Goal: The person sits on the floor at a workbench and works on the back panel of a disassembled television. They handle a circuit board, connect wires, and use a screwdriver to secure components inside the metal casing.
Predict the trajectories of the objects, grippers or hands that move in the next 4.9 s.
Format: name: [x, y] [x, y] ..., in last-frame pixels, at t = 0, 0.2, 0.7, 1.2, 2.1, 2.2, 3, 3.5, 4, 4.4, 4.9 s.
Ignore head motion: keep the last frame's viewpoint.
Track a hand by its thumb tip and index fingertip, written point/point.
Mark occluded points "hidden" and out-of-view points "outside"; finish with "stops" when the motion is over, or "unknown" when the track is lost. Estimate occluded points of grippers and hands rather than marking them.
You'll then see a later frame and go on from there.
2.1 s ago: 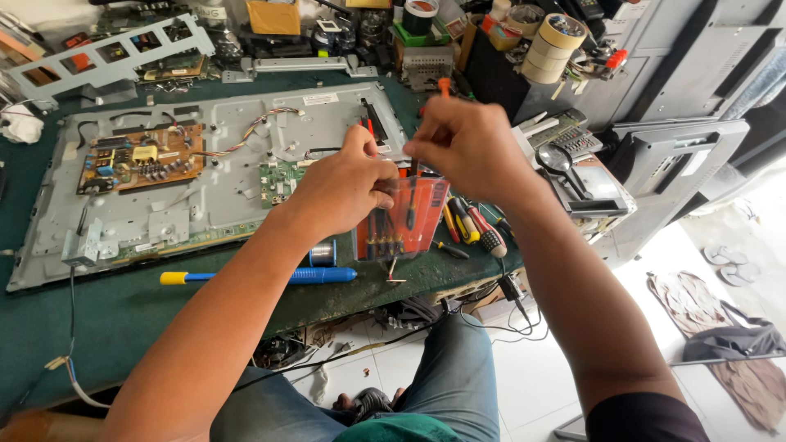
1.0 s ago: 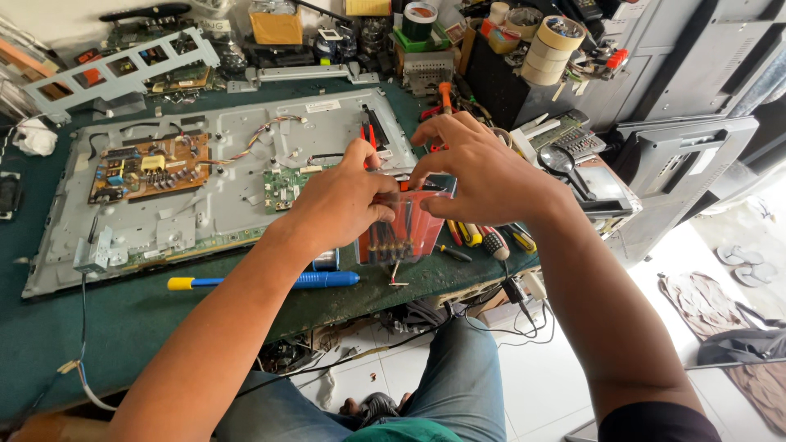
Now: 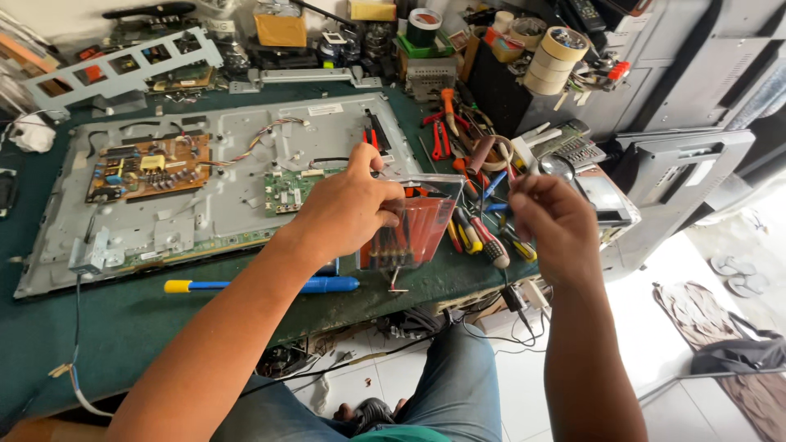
orange plastic pack of needle files: [409, 225] [412, 228] [405, 231] [407, 230] [411, 233] [411, 233] [414, 230] [407, 232] [407, 235] [412, 230] [471, 220]
black-handled needle file: [512, 178] [487, 167] [454, 146] [439, 171] hidden hidden hidden hidden hidden hidden hidden
left hand: [394, 221]/[391, 213] [398, 221]/[396, 215] [398, 220]/[394, 215] [397, 221]/[392, 213] [401, 221]/[401, 217] [399, 221]/[402, 217] [400, 219]/[395, 209] [395, 224]/[397, 207] [395, 225]/[397, 203] [402, 221]/[416, 195] [412, 207]/[381, 140]
right hand: [516, 200]/[522, 191] [479, 178]/[486, 159] [441, 189]/[455, 148] [436, 120]/[436, 115] [371, 160]/[365, 159] [380, 160]/[373, 162] [436, 178]/[441, 173] [437, 213]/[436, 201] [436, 198]/[437, 187] [454, 195]/[478, 139] [490, 246]/[483, 249]

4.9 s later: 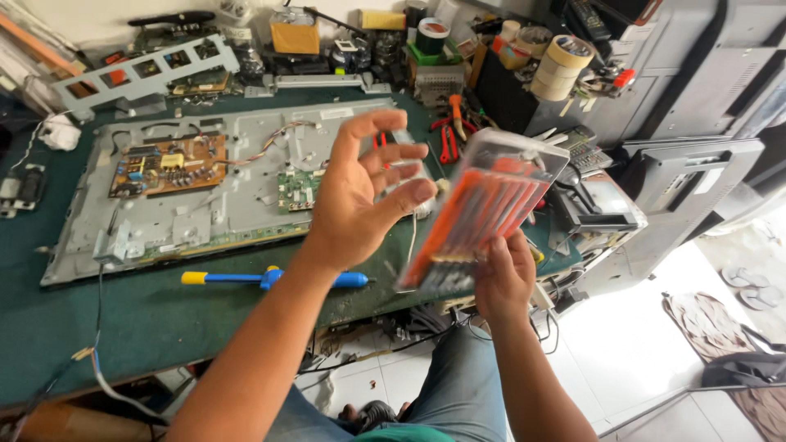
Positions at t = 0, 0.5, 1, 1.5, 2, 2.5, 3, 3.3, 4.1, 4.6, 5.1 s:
orange plastic pack of needle files: [481, 211] [328, 293] outside outside outside outside stops
blue desoldering pump: [273, 279] [273, 279] [273, 279] [273, 279] [273, 279] [273, 279] [269, 287] [242, 298] [235, 299] [235, 299] [235, 316]
left hand: [427, 191]/[398, 128] [336, 346]/[326, 322] outside outside outside [15, 233]/outside [264, 301]/[267, 277] [240, 312]/[240, 283] [303, 342]/[362, 326] [255, 318]/[248, 289] [243, 319]/[236, 295]
right hand: [499, 238]/[492, 241] [460, 340]/[467, 306] [460, 286]/[466, 295] [441, 253]/[449, 246] [450, 267]/[453, 268] [395, 268]/[422, 250] [422, 278]/[438, 254] [419, 304]/[435, 281] outside/[298, 403] [349, 288]/[368, 237] [332, 257]/[332, 230]

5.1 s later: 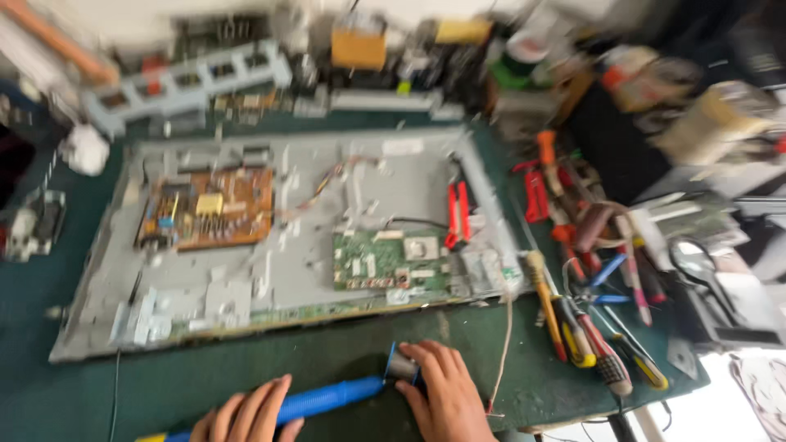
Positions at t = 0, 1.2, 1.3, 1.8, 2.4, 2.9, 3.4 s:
blue desoldering pump: [282, 409] [240, 353] [172, 358] [46, 342] [63, 307] stops
spool of solder wire: [403, 366] [258, 359] [208, 368] [81, 371] [77, 331] [85, 333] [85, 333]
wooden-handled paintbrush: [545, 301] [545, 301] [545, 301] [545, 301] [527, 297] [592, 264] [626, 260]
long yellow-and-black screwdriver: [574, 334] [574, 334] [574, 334] [574, 334] [574, 334] [574, 334] [533, 322]
left hand: [290, 410]/[285, 382] [280, 367]/[275, 348] [230, 360]/[225, 345] [109, 369]/[82, 350] [162, 331]/[143, 312] [282, 373]/[271, 351] [289, 384]/[275, 358]
right hand: [400, 381]/[403, 347] [264, 397]/[230, 317] [293, 365]/[280, 305] [490, 354]/[490, 336] [528, 327]/[548, 316] [595, 300]/[603, 300] [523, 322]/[538, 310]

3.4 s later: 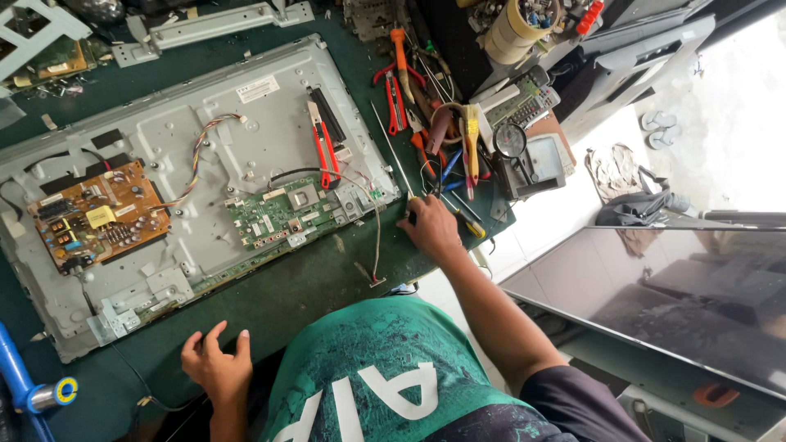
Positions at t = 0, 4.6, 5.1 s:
right hand: [401, 222]/[412, 206] outside outside

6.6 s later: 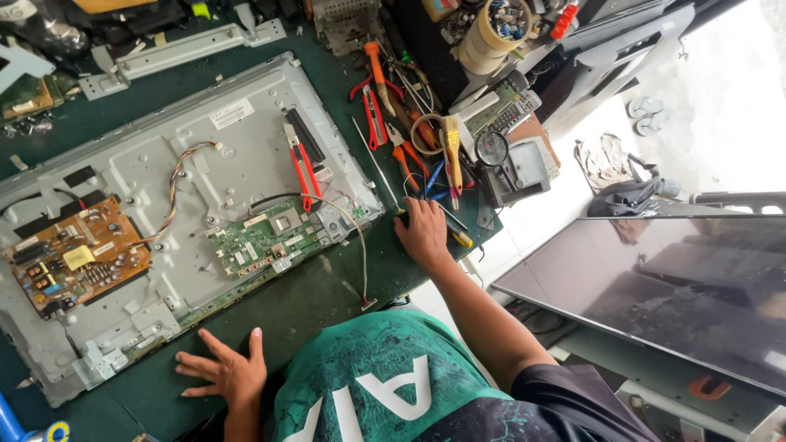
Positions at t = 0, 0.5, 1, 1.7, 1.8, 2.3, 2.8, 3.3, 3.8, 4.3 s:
long yellow-and-black screwdriver: [404, 219] [465, 177] [479, 177] stops
pink-and-white toothbrush: [453, 193] [453, 193] [453, 193] [420, 215] [420, 216] [435, 114] [402, 108] stops
thin roll of masking tape: [429, 134] [429, 134] [429, 134] [429, 134] [429, 134] [429, 134] [430, 130] outside [523, 6] [523, 6]
right hand: [395, 222]/[405, 201] [456, 182]/[463, 173] [453, 206]/[452, 209] [435, 212]/[435, 195] [431, 209]/[433, 201] [435, 112]/[440, 114] [441, 148]/[433, 145] [519, 33]/[516, 28] [403, 114]/[414, 113] [436, 129]/[439, 127]

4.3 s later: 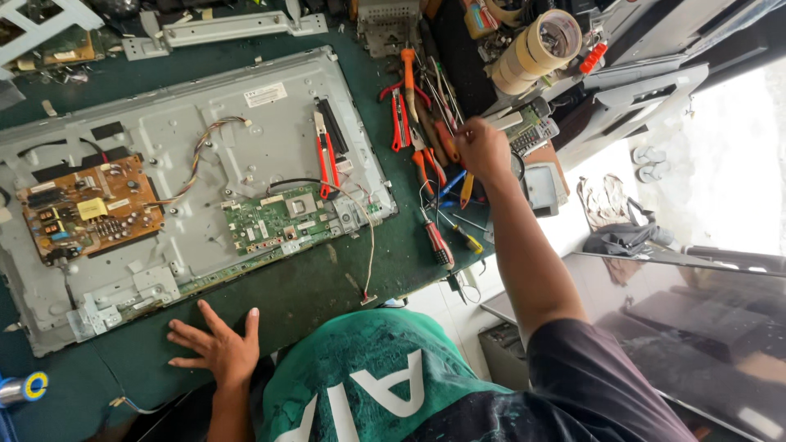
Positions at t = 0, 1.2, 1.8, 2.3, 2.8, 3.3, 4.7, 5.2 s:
red-and-black screwdriver: [438, 244] [438, 244] [441, 251] [471, 159] [459, 143] [449, 129] stops
orange-handled pliers: [426, 162] [423, 157] [429, 155] [429, 155] [429, 155] [422, 177] [436, 156] [436, 156]
television panel with circuit boards: [190, 196] [190, 196] [190, 196] [190, 196] [190, 196] [190, 196] [221, 184] [207, 188]
left hand: [253, 313]/[198, 305] [254, 313]/[199, 305] [254, 313]/[199, 304] [254, 312]/[198, 305] [254, 312]/[199, 305] [254, 311]/[199, 305] [80, 319]/[75, 323] [56, 324]/[66, 328]
right hand: [458, 139]/[460, 137] [416, 191]/[418, 177] [422, 230]/[436, 208] [468, 161]/[472, 145] [453, 120]/[458, 115] [398, 136]/[400, 135] [414, 192]/[412, 192] [406, 204]/[402, 202]

